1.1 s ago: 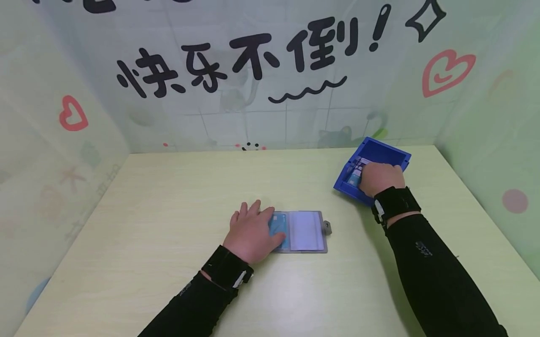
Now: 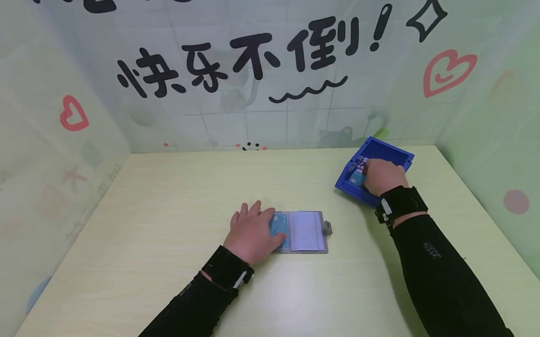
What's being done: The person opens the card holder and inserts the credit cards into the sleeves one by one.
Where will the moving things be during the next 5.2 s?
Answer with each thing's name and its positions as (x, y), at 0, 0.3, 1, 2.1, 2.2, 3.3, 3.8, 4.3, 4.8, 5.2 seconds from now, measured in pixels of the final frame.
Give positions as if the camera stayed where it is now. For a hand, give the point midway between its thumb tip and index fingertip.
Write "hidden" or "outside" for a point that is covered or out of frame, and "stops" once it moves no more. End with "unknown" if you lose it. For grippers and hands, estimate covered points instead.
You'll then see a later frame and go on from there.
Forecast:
teal credit card: (361, 180) (363, 180) (364, 178) (296, 204) (295, 206) (281, 219) (280, 226) (282, 227) (284, 227) (288, 227)
left hand: (275, 220) (275, 220) (275, 220) (284, 202) (283, 201) (273, 208) (274, 215) (275, 217) (277, 218) (281, 220)
right hand: (358, 176) (358, 177) (360, 172) (301, 195) (299, 196) (304, 210) stops

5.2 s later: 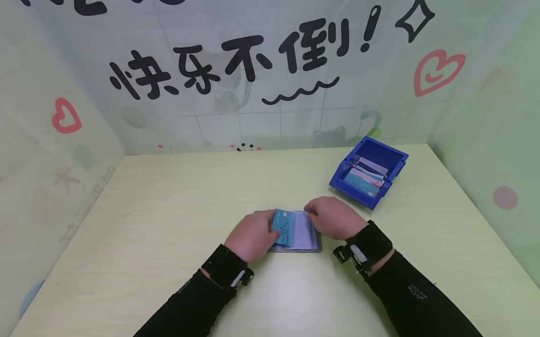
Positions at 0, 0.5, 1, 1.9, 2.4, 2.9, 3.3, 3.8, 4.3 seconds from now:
teal credit card: (283, 227) (288, 228) (294, 229) stops
left hand: (275, 220) (278, 228) (282, 230) (286, 227) (280, 221) (269, 222) stops
right hand: (300, 211) (302, 210) (303, 210) (303, 210) (302, 212) (295, 220) (293, 226) stops

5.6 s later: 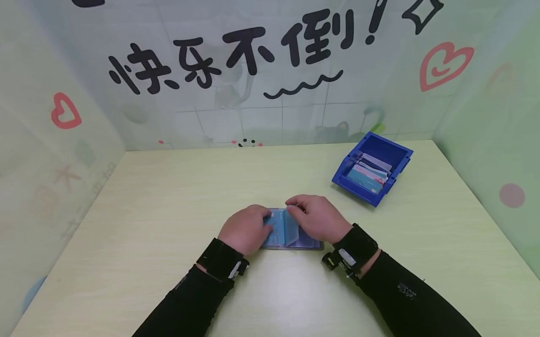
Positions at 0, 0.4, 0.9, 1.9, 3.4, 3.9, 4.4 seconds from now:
right hand: (283, 205) (280, 204) (275, 205) (276, 213) (359, 183) stops

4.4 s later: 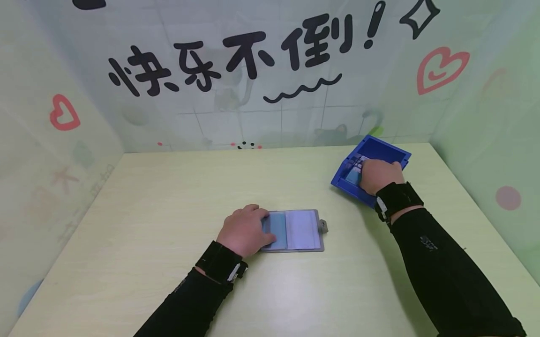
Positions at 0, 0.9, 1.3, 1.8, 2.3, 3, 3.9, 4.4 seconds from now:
teal credit card: (358, 179) (360, 176) (362, 174) (355, 172) (311, 209) (300, 227) (300, 229) (294, 229)
right hand: (360, 182) (356, 170) (360, 165) (355, 165) (311, 196) (297, 212) (298, 215) (293, 217)

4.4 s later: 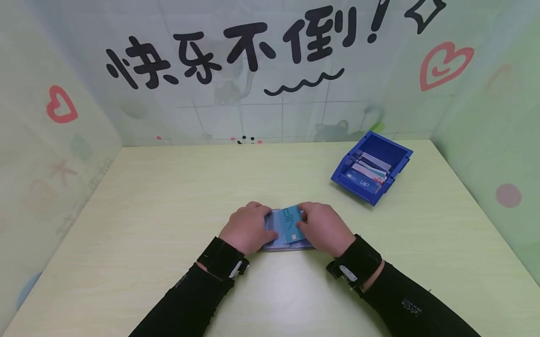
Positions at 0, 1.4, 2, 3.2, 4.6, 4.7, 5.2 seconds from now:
teal credit card: (293, 225) (280, 228) stops
right hand: (292, 213) (283, 223) (280, 225) (322, 181) (354, 177) (355, 179) (358, 180)

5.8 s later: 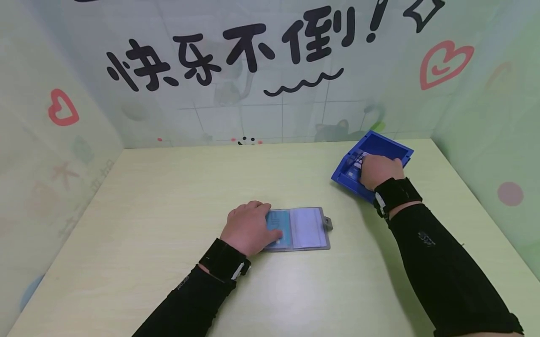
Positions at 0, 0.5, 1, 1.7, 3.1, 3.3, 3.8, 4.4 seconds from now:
dark blue credit card: (357, 176) (362, 173) (370, 167) (304, 199) (285, 225) (288, 226) (298, 227) (305, 228)
left hand: (272, 217) (273, 218) (273, 217) (280, 201) (276, 212) (278, 212) (286, 213) (291, 215)
right hand: (359, 177) (357, 172) (366, 160) (308, 196) (307, 213) (306, 213) (308, 210) (310, 207)

